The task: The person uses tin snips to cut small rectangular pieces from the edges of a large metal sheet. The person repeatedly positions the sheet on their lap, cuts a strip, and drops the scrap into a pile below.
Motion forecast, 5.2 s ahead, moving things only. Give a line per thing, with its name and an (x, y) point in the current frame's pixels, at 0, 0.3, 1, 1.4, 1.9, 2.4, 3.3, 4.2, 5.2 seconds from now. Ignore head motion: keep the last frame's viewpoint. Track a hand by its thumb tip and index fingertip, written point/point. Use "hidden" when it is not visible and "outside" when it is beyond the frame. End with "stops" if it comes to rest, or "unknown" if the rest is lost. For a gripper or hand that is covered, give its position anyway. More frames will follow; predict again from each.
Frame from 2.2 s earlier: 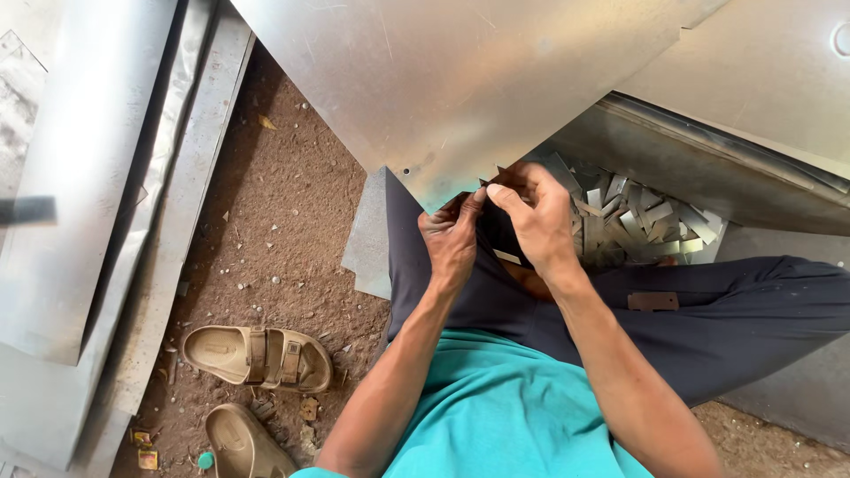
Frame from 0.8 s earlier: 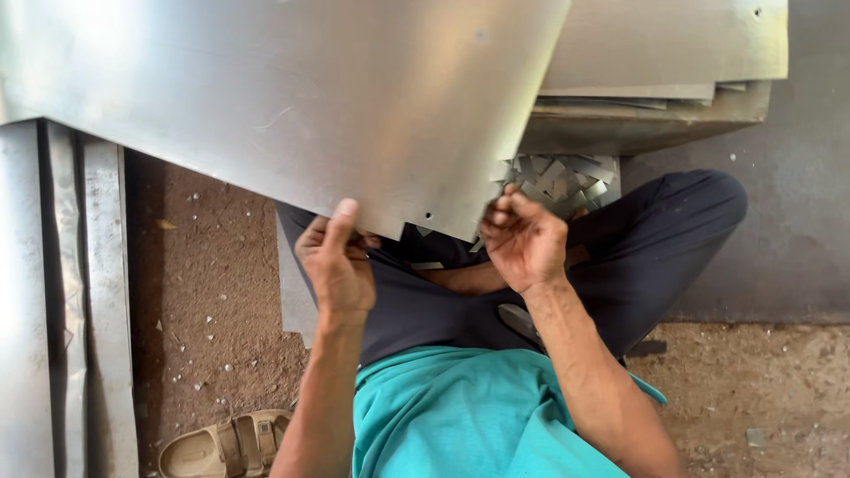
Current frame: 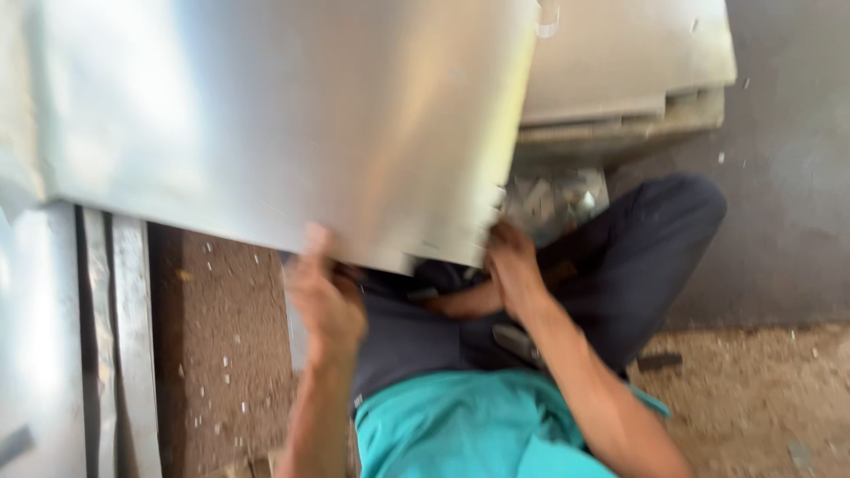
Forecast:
large notched metal sheet: (299, 119) (362, 66) outside hidden hidden hidden hidden hidden hidden
large metal sheet with embossed ring: (631, 53) (631, 53) (631, 53) (333, 11) (361, 40) outside (415, 142) (459, 184) (447, 192)
small brown metal marking gauge: (560, 274) (560, 274) (560, 274) (560, 274) (560, 274) (560, 274) (560, 274) (618, 240) (690, 243)
left hand: (311, 230)/(325, 240) (294, 225)/(314, 229) outside outside (420, 53)/(407, 5) outside (524, 175)/(536, 101) (530, 233)/(591, 204) (536, 304)/(612, 206)
right hand: (480, 234)/(471, 213) (527, 247)/(518, 251) outside (555, 38)/outside (548, 107)/(577, 54) outside (594, 285)/(591, 259) (616, 241)/(622, 230) (671, 276)/(679, 265)

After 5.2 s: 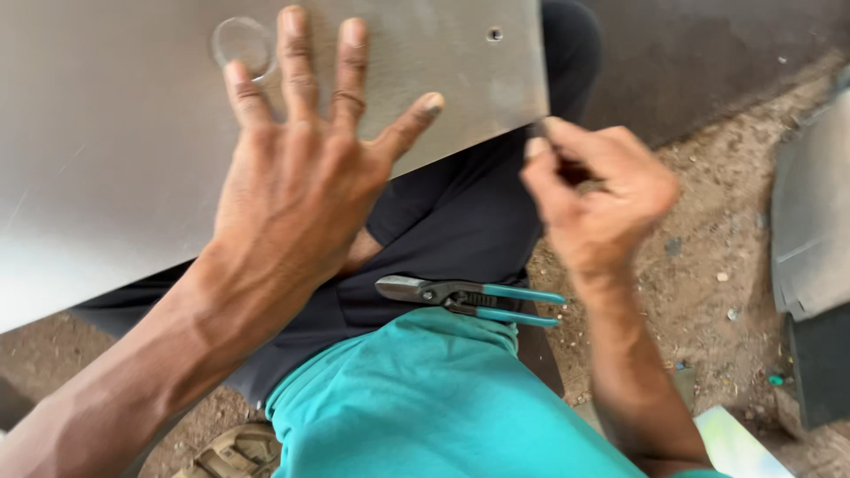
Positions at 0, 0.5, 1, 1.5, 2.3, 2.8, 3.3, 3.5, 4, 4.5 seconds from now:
large metal sheet with embossed ring: (199, 119) (199, 137) (178, 170) (300, 183) (149, 305) (139, 309) (200, 203) (210, 210) (205, 200) (183, 183)
teal-handled tin snips: (458, 296) (458, 296) (458, 296) (471, 285) (345, 258) (350, 239) (410, 240) (404, 245) (391, 216) (386, 174)
small brown metal marking gauge: (538, 133) (496, 138) (500, 183) stops
left hand: (378, 253)/(433, 91) (361, 249)/(421, 99) (383, 170)/(432, 78) (334, 178)/(356, 170) (265, 314)/(260, 272) (190, 343)/(202, 322) (338, 197)/(350, 180) (335, 201)/(343, 185) (343, 198)/(351, 187) (348, 183)/(357, 184)
right hand: (527, 166)/(535, 149) (482, 131)/(484, 122) (518, 174)/(526, 149) (539, 305)/(540, 288) (460, 258)/(427, 236) (455, 236)/(457, 234) (425, 335)/(393, 282) (424, 333)/(394, 286) (407, 291)/(394, 284) (398, 260)/(391, 253)

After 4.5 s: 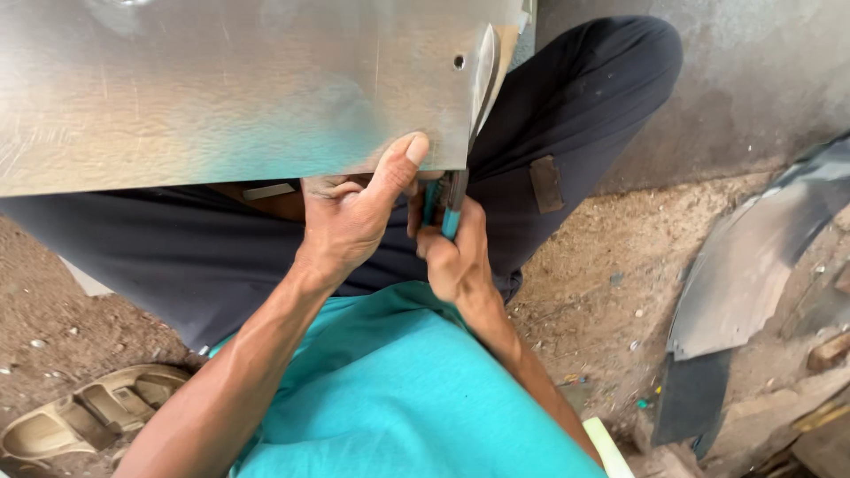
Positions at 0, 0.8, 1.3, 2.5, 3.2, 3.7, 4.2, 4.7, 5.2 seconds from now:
large metal sheet with embossed ring: (246, 86) (159, 41) outside outside (148, 4) (176, 151) (187, 156) (169, 152) (69, 114)
teal-handled tin snips: (462, 153) (513, 206) (504, 210) (427, 141) (426, 187) (478, 171) (450, 160) (422, 157) (464, 189)
narrow rectangular metal strip: hidden hidden (498, 8) (347, 199) stops
short rectangular metal offcut: hidden hidden hidden hidden hidden hidden (322, 164) (326, 167) (281, 150)
left hand: (414, 147)/(416, 150) (503, 119)/(534, 80) (527, 60)/(548, 46) (435, 55)/(429, 39) (419, 76)/(414, 61) (339, 181)/(298, 138) (337, 174)/(298, 136) (335, 183)/(314, 143) (286, 163)/(276, 125)
right hand: (427, 239)/(416, 228) (472, 271)/(458, 257) (469, 271)/(453, 257) (383, 235)/(366, 213) (395, 276)/(369, 234) (558, 212)/(524, 187) (552, 181)/(517, 150) (517, 167)/(524, 158) (493, 266)/(466, 239)

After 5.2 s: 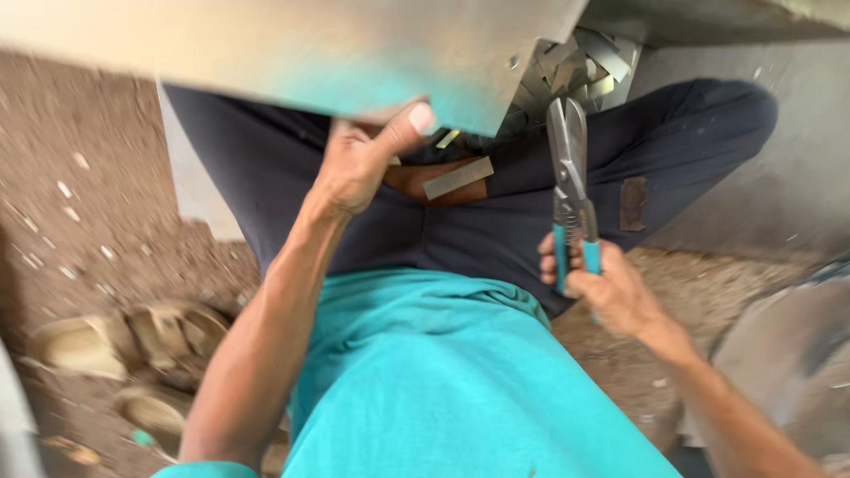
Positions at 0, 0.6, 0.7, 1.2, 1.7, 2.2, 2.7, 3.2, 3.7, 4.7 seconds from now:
large metal sheet with embossed ring: (319, 46) (407, 21) (400, 10) outside (324, 0) (305, 9) (339, 6) outside outside (96, 99)
teal-handled tin snips: (571, 199) (539, 183) (530, 181) (539, 215) (479, 158) (492, 158) (500, 173) (555, 162) (534, 142) (407, 112)
short rectangular metal offcut: (430, 127) (545, 105) (541, 104) hidden hidden hidden hidden hidden hidden hidden
left hand: (436, 137)/(429, 107) (542, 89)/(534, 73) (540, 93)/(529, 76) (238, 25)/(270, 45) (360, 50)/(372, 49) (378, 44)/(390, 33) (508, 93)/(508, 82) (478, 37)/(484, 34) outside (201, 111)/(230, 89)
right hand: (571, 281)/(545, 253) (508, 267)/(492, 237) (498, 262)/(487, 237) (526, 282)/(510, 272) (502, 239)/(477, 216) (518, 236)/(506, 229) (448, 256)/(442, 226) (567, 222)/(573, 224) (506, 221)/(500, 212) (463, 170)/(446, 155)

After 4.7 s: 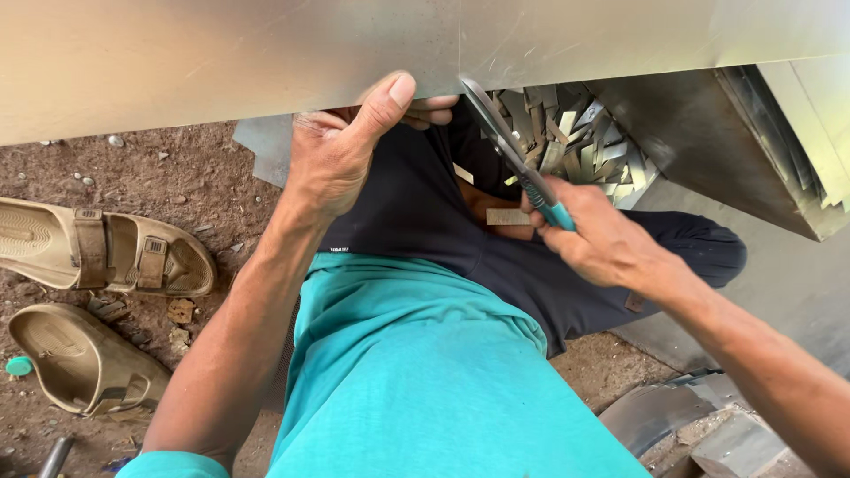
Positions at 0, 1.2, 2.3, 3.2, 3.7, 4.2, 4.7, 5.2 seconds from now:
large metal sheet with embossed ring: (359, 50) (366, 21) outside (583, 37) (550, 38) (536, 8) (560, 13) (551, 23)
teal-handled tin snips: (521, 162) (559, 172) (564, 286) stops
small brown metal marking gauge: (635, 301) (635, 301) (635, 301) (670, 216) (670, 179) (711, 200) (735, 181) (665, 233)
left hand: (401, 93)/(422, 82) (555, 103)/(553, 88) (70, 16)/outside (584, 182)/(564, 213) (586, 187)/(567, 208) (575, 178)/(551, 204) (592, 180)/(579, 197) (592, 184)/(564, 211)
right hand: (550, 229)/(532, 209) (529, 235)/(536, 233) (530, 206)/(536, 198) (665, 237)/(678, 219) (686, 201)/(693, 196) (762, 196)/(753, 172) (765, 196)/(783, 172) (592, 279)/(584, 265)

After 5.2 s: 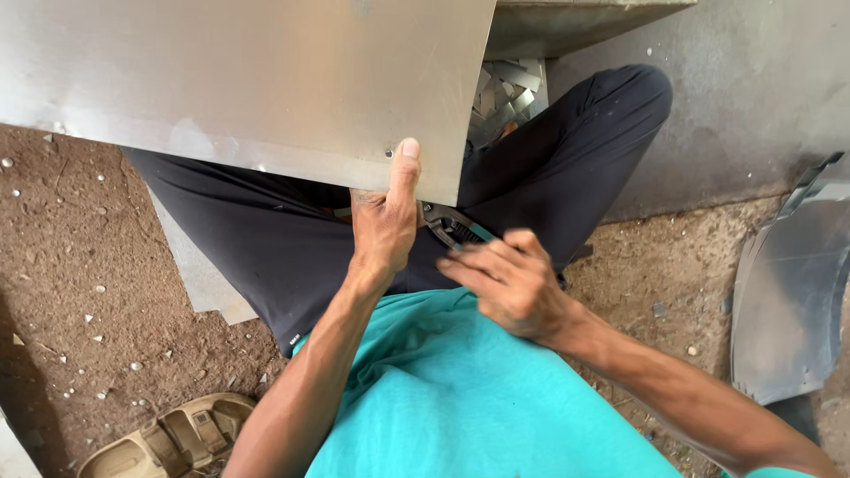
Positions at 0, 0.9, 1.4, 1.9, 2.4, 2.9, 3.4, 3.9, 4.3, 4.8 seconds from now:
large metal sheet with embossed ring: (252, 82) (364, 77) (405, 87) (397, 94) (391, 72) (272, 88) (276, 100) (264, 93) (256, 97) (290, 78)
teal-handled tin snips: (458, 231) (546, 276) (538, 242) (523, 220) (494, 248) (384, 191) (381, 187) (355, 181) (331, 178) (445, 174)
small brown metal marking gauge: (524, 125) (536, 219) (536, 219) (536, 219) hidden hidden hidden hidden hidden hidden
wide rectangular metal strip: hidden hidden hidden hidden hidden hidden (265, 171) (259, 174) (261, 178) (303, 172)
left hand: (413, 147)/(420, 182) (500, 122)/(500, 125) (517, 132)/(515, 138) (509, 147)/(504, 150) (372, 156)/(356, 139) (267, 186)/(274, 182) (269, 184)/(280, 181) (278, 191)/(285, 201) (282, 198)/(285, 206) (282, 181)/(285, 159)
right hand: (494, 213)/(478, 207) (545, 344)/(541, 317) (542, 304)/(513, 271) (519, 281)/(505, 278) (523, 284)/(506, 282) (436, 237)/(407, 221) (434, 228)/(418, 221) (406, 220)/(396, 213) (378, 211)/(379, 203) (495, 209)/(477, 202)

